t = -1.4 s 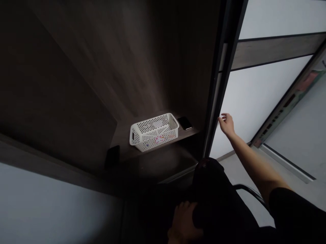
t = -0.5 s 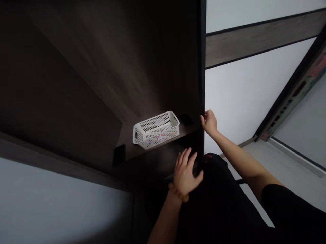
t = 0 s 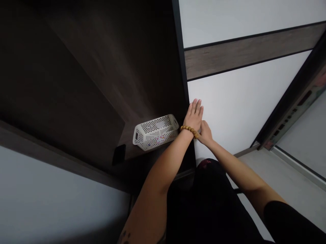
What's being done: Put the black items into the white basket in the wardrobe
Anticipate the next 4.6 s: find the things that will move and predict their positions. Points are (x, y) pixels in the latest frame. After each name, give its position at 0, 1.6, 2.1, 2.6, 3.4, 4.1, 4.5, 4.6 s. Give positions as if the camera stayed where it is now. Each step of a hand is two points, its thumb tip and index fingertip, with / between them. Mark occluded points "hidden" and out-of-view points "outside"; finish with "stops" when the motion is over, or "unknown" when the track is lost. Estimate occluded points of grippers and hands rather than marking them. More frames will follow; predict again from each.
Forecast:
white sliding wardrobe door with wood stripe: (243, 78) (204, 98) (213, 95) (220, 93) (198, 91) stops
left hand: (201, 117)/(205, 104) (184, 128)/(178, 115) (178, 127)/(166, 115) (171, 128)/(159, 115) (169, 121)/(148, 110) (203, 143)/(210, 160) (203, 142)/(196, 147) (188, 129)/(167, 124)

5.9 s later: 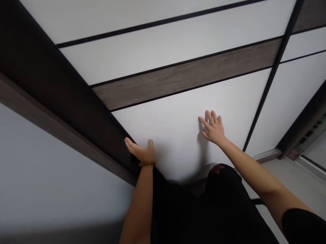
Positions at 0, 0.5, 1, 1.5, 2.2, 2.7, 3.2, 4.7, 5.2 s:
white sliding wardrobe door with wood stripe: (193, 100) (200, 98) (196, 100) (214, 92) (211, 93) (213, 95) (219, 97) (207, 122) (207, 122)
black folded umbrella: hidden hidden hidden hidden hidden hidden hidden (164, 132) (156, 116)
left hand: (150, 141)/(129, 134) (152, 146)/(139, 135) (161, 159)/(155, 146) (177, 204)/(181, 194) (170, 241)/(176, 215) (170, 237)/(174, 216) (169, 232)/(174, 212) (153, 135)/(148, 129) (150, 139)/(139, 135)
right hand: (203, 130)/(199, 117) (178, 146)/(172, 132) (162, 142)/(165, 127) (171, 135)/(178, 120) (186, 134)/(190, 130) (192, 133)/(197, 129) (198, 140)/(203, 137) (176, 171)/(176, 170) (155, 134)/(166, 122)

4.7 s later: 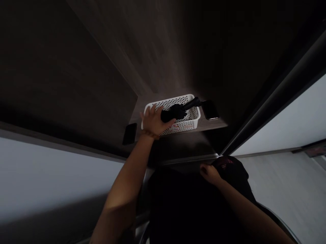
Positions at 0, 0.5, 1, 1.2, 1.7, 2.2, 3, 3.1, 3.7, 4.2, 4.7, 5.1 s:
white sliding wardrobe door with wood stripe: (298, 115) (298, 115) hidden hidden hidden hidden outside outside outside outside outside outside
white perforated plastic basket: (173, 117) (167, 113) (165, 99) (164, 94) stops
black folded umbrella: (177, 111) (169, 85) stops
left hand: (172, 119)/(161, 107) (163, 123)/(145, 114) (162, 105)/(149, 98) (161, 100)/(149, 94) (161, 94)/(149, 89) (166, 112)/(157, 103) (169, 132)/(161, 125) (170, 134)/(162, 126) (199, 186)/(196, 170) (256, 156)/(273, 142) (282, 96)/outside (247, 110)/(285, 71)
right hand: (200, 169)/(199, 168) (173, 117)/(189, 98) (171, 103)/(182, 85) (171, 98)/(181, 82) (171, 92)/(180, 77) (168, 93)/(180, 78) (220, 129)/(227, 109) (242, 127)/(266, 102) (261, 109)/outside (249, 118)/(285, 91) (261, 131)/(276, 106) outside

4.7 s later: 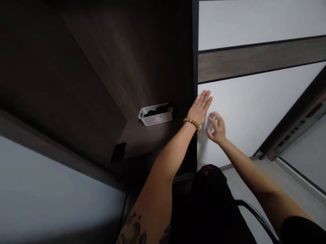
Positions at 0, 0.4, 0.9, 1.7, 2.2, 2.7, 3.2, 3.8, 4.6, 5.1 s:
white sliding wardrobe door with wood stripe: (257, 85) (247, 90) (237, 94) (230, 95) (232, 93) (239, 91) (244, 91) stops
left hand: (204, 110)/(211, 96) (191, 116)/(197, 101) (192, 113)/(190, 96) (177, 115)/(164, 98) (174, 113)/(156, 96) (172, 113)/(152, 97) (171, 115)/(150, 97) (217, 153)/(215, 165) (210, 170)/(215, 185) (192, 147)/(173, 142)
right hand: (205, 128)/(207, 115) (229, 106)/(240, 91) (218, 116)/(228, 100) (249, 112)/(260, 95) (246, 111)/(249, 97) (245, 111)/(247, 98) (245, 111)/(248, 98) (242, 142)/(236, 153) (237, 158)/(237, 173) (243, 139)/(244, 128)

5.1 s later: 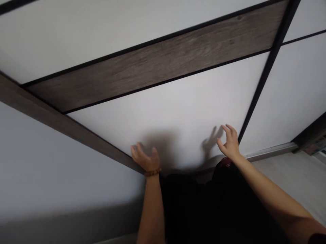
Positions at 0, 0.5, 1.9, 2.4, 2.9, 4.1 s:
white sliding wardrobe door with wood stripe: (176, 91) (176, 91) (181, 98) (170, 102) (167, 102) (185, 91)
left hand: (154, 148)/(138, 144) (107, 135)/(129, 141) (123, 124)/(93, 114) (122, 127)/(98, 119) (132, 144)/(120, 131) (160, 178)/(162, 173)
right hand: (217, 139)/(220, 127) (219, 105)/(215, 121) (190, 117)/(188, 99) (164, 137)/(154, 123) (139, 142)/(134, 127) (170, 129)/(169, 118)

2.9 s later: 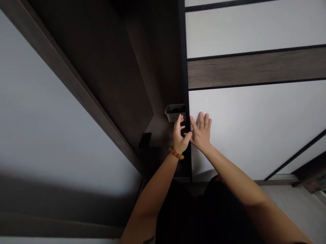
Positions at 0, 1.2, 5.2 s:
white sliding wardrobe door with wood stripe: (257, 96) (258, 93) (242, 121)
left hand: (189, 131)/(183, 115) (182, 177)/(184, 173) (157, 166)/(163, 166)
right hand: (187, 132)/(191, 115) (211, 128)/(217, 117) unknown

